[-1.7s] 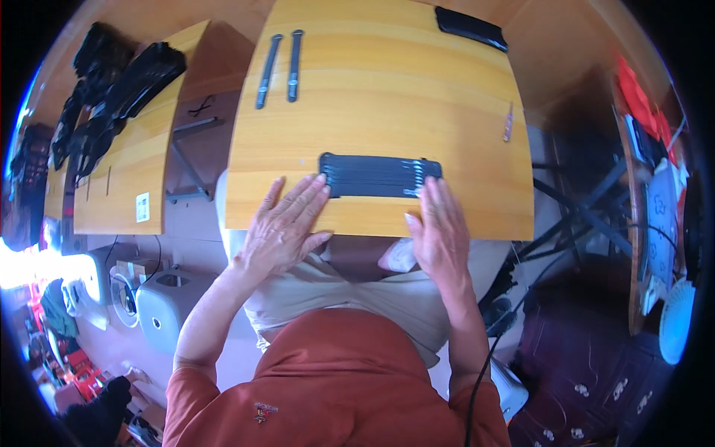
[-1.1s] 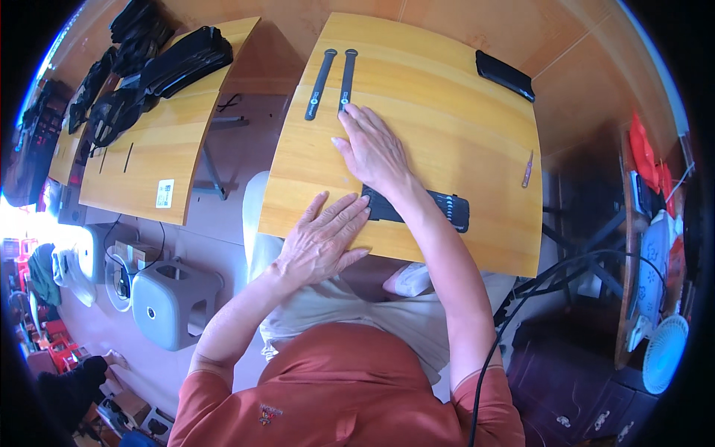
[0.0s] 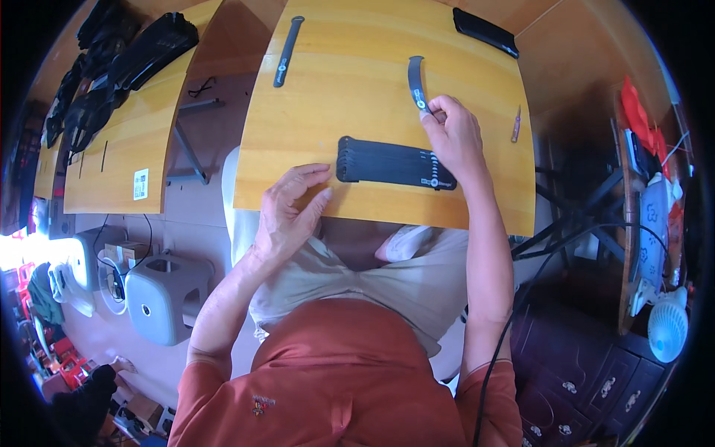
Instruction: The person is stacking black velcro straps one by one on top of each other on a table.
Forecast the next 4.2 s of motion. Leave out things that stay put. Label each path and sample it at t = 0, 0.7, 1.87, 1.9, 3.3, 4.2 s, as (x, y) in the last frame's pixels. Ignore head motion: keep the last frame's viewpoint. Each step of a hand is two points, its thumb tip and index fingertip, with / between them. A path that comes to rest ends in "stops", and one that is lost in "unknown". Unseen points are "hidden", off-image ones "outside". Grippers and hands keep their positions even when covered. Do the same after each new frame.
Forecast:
black velcro strap: (416, 86) (378, 211) (395, 183) stops
left hand: (328, 196)/(326, 175) (324, 197)/(326, 194) (333, 178)/(331, 177) stops
right hand: (425, 115)/(427, 111) (421, 227)/(420, 221) (451, 194)/(452, 188) stops

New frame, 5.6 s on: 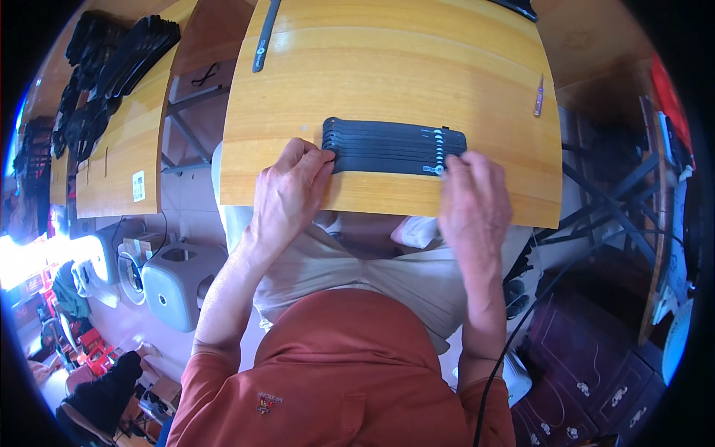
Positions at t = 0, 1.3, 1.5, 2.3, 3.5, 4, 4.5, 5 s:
black velcro strap: (267, 30) (258, 84) (260, 119) (268, 202) (390, 177) (393, 172) stops
left hand: (327, 170)/(328, 159) (276, 161)/(270, 129) (260, 204)/(251, 175) (277, 218)/(293, 216) (323, 170)/(324, 171) stops
right hand: (448, 179)/(453, 164) (343, 218)/(349, 192) (280, 222)/(274, 192) (308, 270)/(301, 261) (460, 188)/(460, 181) (461, 181)/(463, 174) stops

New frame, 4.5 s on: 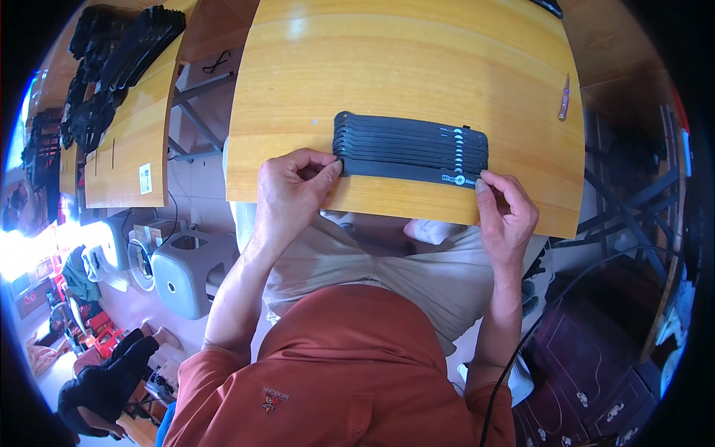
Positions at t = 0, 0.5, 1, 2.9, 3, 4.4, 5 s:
left hand: (335, 164)/(332, 165) (337, 164)/(333, 168) (337, 165)/(333, 168) (332, 166)/(328, 166) (332, 167)/(328, 166) (342, 202)/(330, 155) (346, 146)/(344, 140)
right hand: (481, 184)/(481, 175) (482, 182)/(481, 175) (482, 183)/(483, 174) (480, 180)/(478, 172) (479, 180)/(478, 172) (440, 203)/(472, 165) (399, 182)/(416, 148)

